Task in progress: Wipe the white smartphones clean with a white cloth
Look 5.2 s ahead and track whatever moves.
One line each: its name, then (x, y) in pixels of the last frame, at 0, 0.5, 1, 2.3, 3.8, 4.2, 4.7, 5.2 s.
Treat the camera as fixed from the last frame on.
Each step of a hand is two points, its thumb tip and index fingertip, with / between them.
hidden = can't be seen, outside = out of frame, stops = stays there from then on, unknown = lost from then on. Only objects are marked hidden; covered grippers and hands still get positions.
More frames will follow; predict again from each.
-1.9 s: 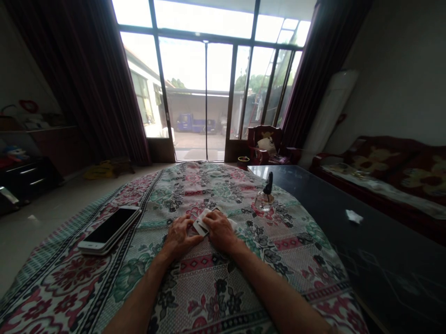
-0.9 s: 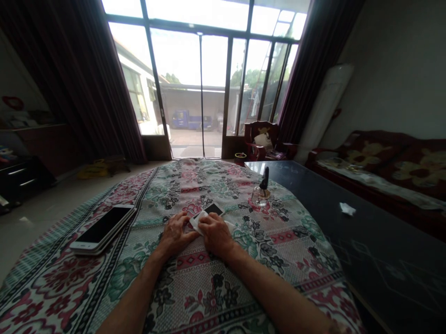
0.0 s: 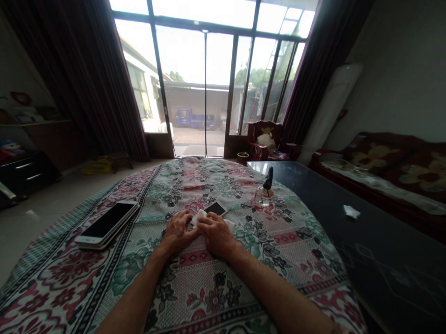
white wiping cloth: (201, 217) (220, 202) (199, 213) (219, 209) (219, 203) (203, 216) (217, 211) (222, 209)
right hand: (204, 232)/(197, 230) (220, 216)/(213, 207) (201, 228)/(193, 222) (220, 214)/(214, 213) (217, 212)/(211, 205) (203, 230)/(196, 227) (217, 220)/(211, 217) (223, 215)/(216, 213)

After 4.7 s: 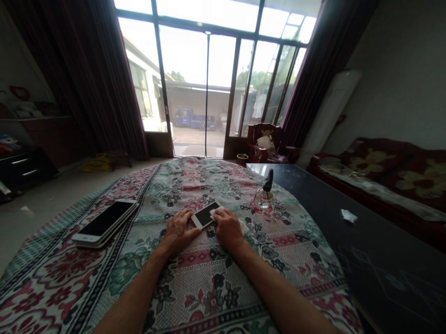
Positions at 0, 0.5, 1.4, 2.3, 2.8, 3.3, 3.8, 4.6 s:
white wiping cloth: (217, 212) (222, 210) (217, 206) (213, 206) (197, 215) (204, 216) (198, 222) (219, 214)
left hand: (197, 228)/(195, 215) (197, 228)/(196, 215) (197, 228)/(195, 215) (199, 230)/(195, 217) (194, 226)/(193, 214) (184, 227)/(192, 213) (181, 225)/(191, 213) (196, 226)/(196, 211)
right hand: (217, 221)/(211, 218) (222, 216)/(216, 214) (214, 218)/(208, 210) (210, 218)/(203, 213) (198, 228)/(192, 223) (205, 225)/(198, 226) (201, 231)/(193, 231) (217, 217)/(215, 219)

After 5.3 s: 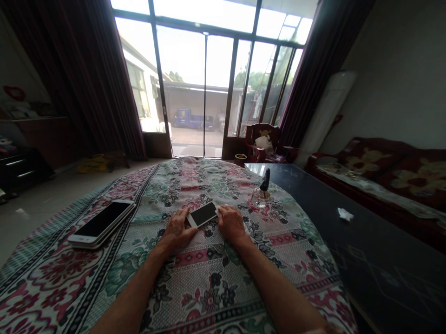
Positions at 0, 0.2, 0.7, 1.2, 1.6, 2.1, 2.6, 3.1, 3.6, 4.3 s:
small white smartphone: (203, 214) (203, 214) (202, 215) (203, 213) (202, 216) (199, 223) (199, 225) (201, 221) stops
white wiping cloth: (220, 211) (210, 209) (214, 204) (197, 213) (213, 208) (213, 220) (213, 221) (213, 212) (189, 220) (190, 221)
left hand: (194, 227)/(193, 207) (193, 227)/(192, 206) (194, 228)/(190, 204) (193, 226)/(191, 204) (190, 229)/(191, 207) (183, 233)/(188, 214) (182, 234)/(189, 216) (184, 232)/(186, 212) stops
right hand: (219, 215)/(216, 211) (208, 220)/(204, 212) (211, 213)/(207, 204) (197, 225)/(191, 218) (212, 214)/(208, 207) (214, 225)/(210, 223) (215, 222)/(211, 223) (216, 218)/(213, 210) (193, 231)/(187, 223) (196, 231)/(189, 223)

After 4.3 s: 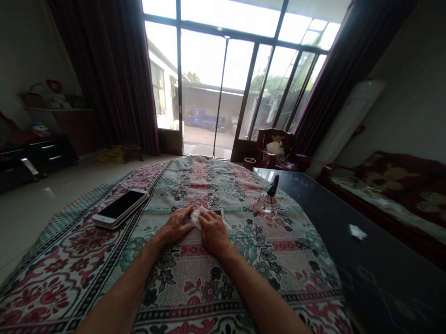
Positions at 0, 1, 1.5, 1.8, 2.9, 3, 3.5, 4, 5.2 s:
white wiping cloth: (197, 216) (211, 212) (206, 213) (198, 214) (220, 209) (223, 210) (210, 211) (207, 214) (220, 207)
right hand: (202, 226)/(196, 218) (207, 222)/(201, 221) (213, 221)/(204, 215) (196, 229)/(191, 222) (213, 219)/(210, 211) (214, 220)/(212, 211) (203, 224)/(199, 217) (198, 231)/(195, 220) (211, 216)/(210, 206)

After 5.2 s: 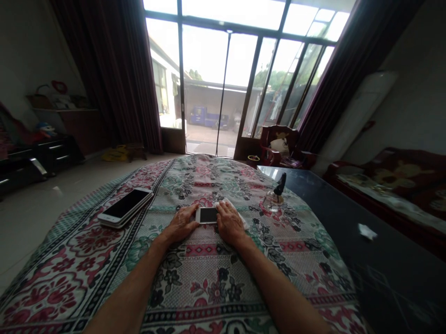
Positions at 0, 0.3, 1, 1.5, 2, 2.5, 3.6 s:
white wiping cloth: (225, 206) (207, 213) (223, 206) (212, 207) (216, 203) (214, 202) (204, 207)
right hand: (217, 215)/(215, 205) (199, 230)/(198, 215) (215, 222)/(212, 210) (205, 222)/(201, 213) (209, 217)/(206, 209) (213, 218)/(209, 208) (206, 221)/(199, 212)

